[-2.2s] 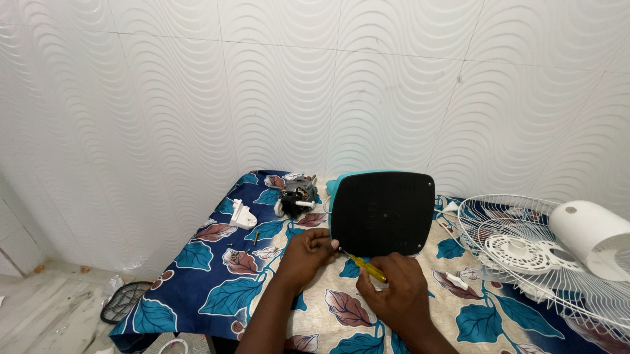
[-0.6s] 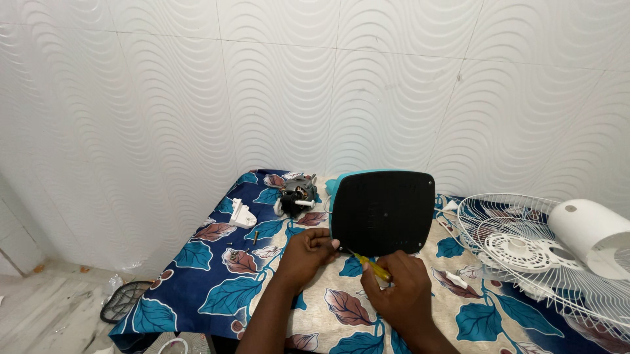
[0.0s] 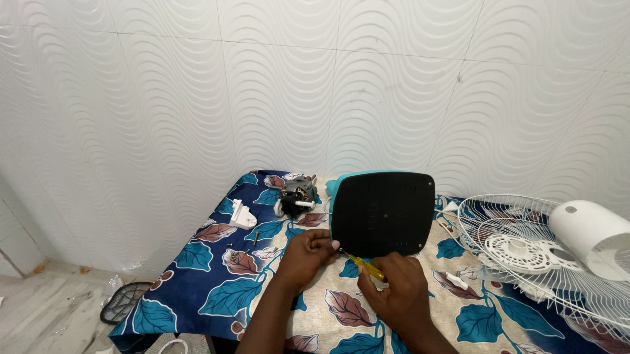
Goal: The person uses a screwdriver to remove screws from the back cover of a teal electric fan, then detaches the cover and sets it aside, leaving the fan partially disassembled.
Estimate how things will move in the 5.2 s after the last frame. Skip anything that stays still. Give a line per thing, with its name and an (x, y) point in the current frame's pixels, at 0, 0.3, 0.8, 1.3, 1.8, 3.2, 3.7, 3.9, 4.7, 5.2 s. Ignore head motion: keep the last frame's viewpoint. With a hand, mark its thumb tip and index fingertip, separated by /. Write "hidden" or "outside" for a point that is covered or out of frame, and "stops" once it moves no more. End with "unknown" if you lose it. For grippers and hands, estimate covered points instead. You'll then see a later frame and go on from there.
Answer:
left hand: (338, 244)/(337, 237) (337, 244)/(337, 237) (339, 244)/(337, 236) (339, 244)/(336, 236) (338, 245)/(336, 238) (339, 245)/(337, 237) (339, 240)/(337, 236) (337, 240)/(337, 239) (338, 240)/(337, 239) (301, 242)/(297, 235)
right hand: (362, 272)/(374, 273) (359, 268)/(375, 283) (361, 275)/(371, 268) (359, 275)/(370, 270) (358, 271)/(373, 281) (363, 278)/(368, 267) (356, 281)/(361, 272) (351, 276)/(358, 272) (352, 271)/(365, 280) (352, 270)/(364, 276)

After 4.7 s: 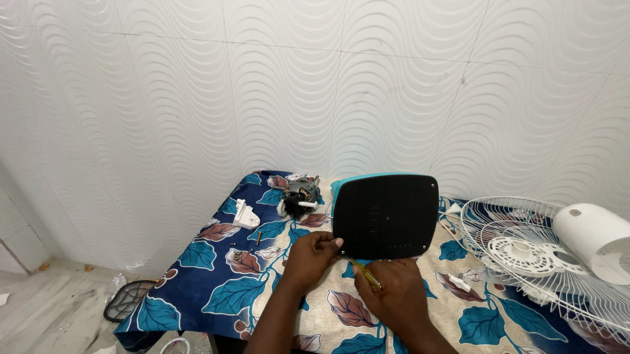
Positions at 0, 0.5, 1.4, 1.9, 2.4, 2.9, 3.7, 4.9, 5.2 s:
left hand: (341, 241)/(340, 240) (304, 242)/(300, 235) (279, 247)/(279, 247) (344, 208)/(342, 201) (346, 227)/(345, 222) (350, 219)/(348, 212) (350, 204)/(347, 198) (352, 220)/(339, 198) (351, 230)/(344, 218)

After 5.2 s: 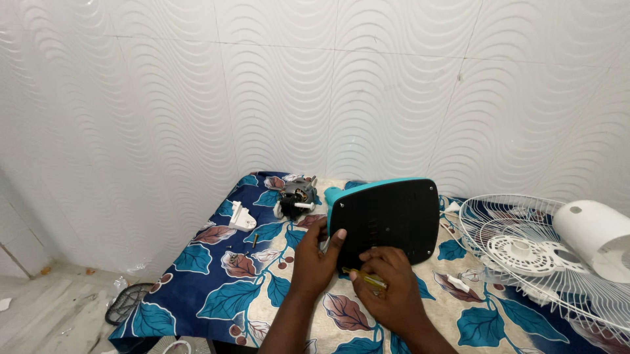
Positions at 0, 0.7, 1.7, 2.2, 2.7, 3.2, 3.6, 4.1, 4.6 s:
yellow-handled screwdriver: (364, 277) (379, 244) (363, 231) (358, 219) (357, 217) (360, 216) (357, 219) stops
teal fan base with black cover: (383, 222) (381, 222) (380, 213) (381, 209) stops
right hand: (353, 277)/(362, 274) (369, 246)/(375, 232) (356, 235)/(360, 220) (352, 224)/(362, 218) (352, 220)/(368, 221) (355, 221)/(378, 229) (354, 226)/(368, 225) (353, 221)/(371, 223) (348, 223)/(369, 224)

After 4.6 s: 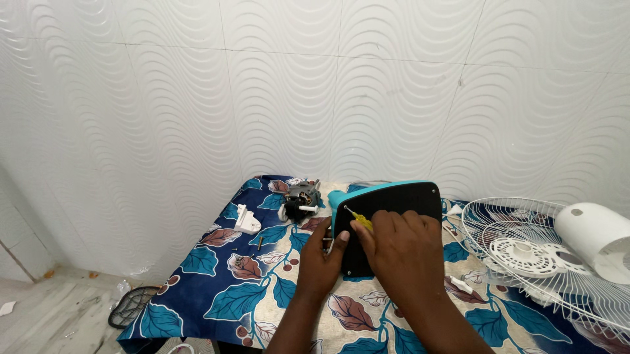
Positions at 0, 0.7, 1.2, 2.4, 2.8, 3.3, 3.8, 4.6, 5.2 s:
yellow-handled screwdriver: (362, 220) (360, 226) (363, 219) (376, 219) (372, 223) (379, 218) (375, 219) stops
left hand: (346, 232)/(341, 217) (348, 233)/(342, 217) (348, 233)/(342, 217) (358, 245)/(346, 218) stops
right hand: (355, 225)/(376, 226) (348, 230)/(376, 236) (356, 225)/(373, 222) (375, 231)/(391, 216) (363, 225)/(385, 233) (371, 221)/(391, 225) (374, 226)/(388, 228) (369, 225)/(385, 228) (368, 224)/(381, 220)

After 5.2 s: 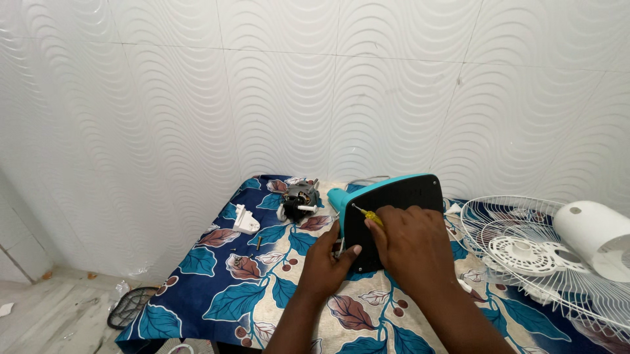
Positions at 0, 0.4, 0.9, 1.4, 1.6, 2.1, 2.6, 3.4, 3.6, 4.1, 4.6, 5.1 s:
yellow-handled screwdriver: (371, 216) (374, 223) (375, 214) (370, 217) (368, 215) (370, 218) (385, 242) (397, 237) (397, 237) (397, 237) (398, 236) (408, 235)
teal fan base with black cover: (388, 205) (388, 208) (387, 204) (386, 204) (386, 204) (388, 206) (388, 218) (390, 219) (390, 219) (392, 220) (388, 218) (387, 213)
left hand: (360, 247)/(346, 217) (360, 248)/(349, 219) (358, 247)/(347, 218) (358, 248)/(347, 221) (357, 247)/(347, 221) (358, 246)/(347, 223) (357, 246)/(343, 226) (351, 238)/(340, 226) (353, 240)/(340, 226) (362, 252)/(346, 226) (362, 250)/(345, 229) (375, 274)/(365, 230)
right hand: (367, 223)/(379, 218) (363, 220)/(385, 236) (373, 221)/(385, 218) (369, 226)/(376, 216) (368, 221)/(375, 217) (364, 221)/(376, 220) (382, 247)/(388, 252) (391, 242)/(395, 256) (391, 242)/(395, 256) (394, 242)/(397, 259) (394, 242)/(398, 253) (373, 258)/(407, 230)

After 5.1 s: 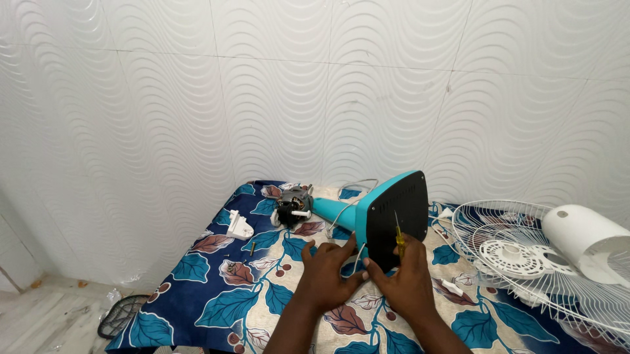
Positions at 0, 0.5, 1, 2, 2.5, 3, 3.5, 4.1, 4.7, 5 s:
yellow-handled screwdriver: (400, 239) (435, 239) (375, 253) (489, 212) (452, 220) (447, 225) (490, 190) (458, 222) (453, 226) (455, 228)
teal fan base with black cover: (379, 217) (393, 213) (394, 213) (394, 213) (394, 214) (397, 211) (402, 214) (390, 200) (387, 198) (384, 196)
left hand: (367, 278)/(358, 235) (358, 265)/(351, 237) (347, 257)/(344, 238) (346, 255)/(343, 239) (348, 256)/(344, 241) (342, 253)/(336, 232) (343, 249)/(328, 230) (333, 239)/(326, 232) (323, 231)/(314, 224) (326, 239)/(306, 219)
right hand: (366, 262)/(399, 234) (415, 251)/(426, 252) (366, 267)/(380, 260) (458, 210)/(470, 218) (422, 229)/(441, 228) (415, 232)/(443, 232) (452, 187)/(476, 196) (424, 237)/(452, 227) (428, 238)/(448, 237) (429, 235)/(448, 239)

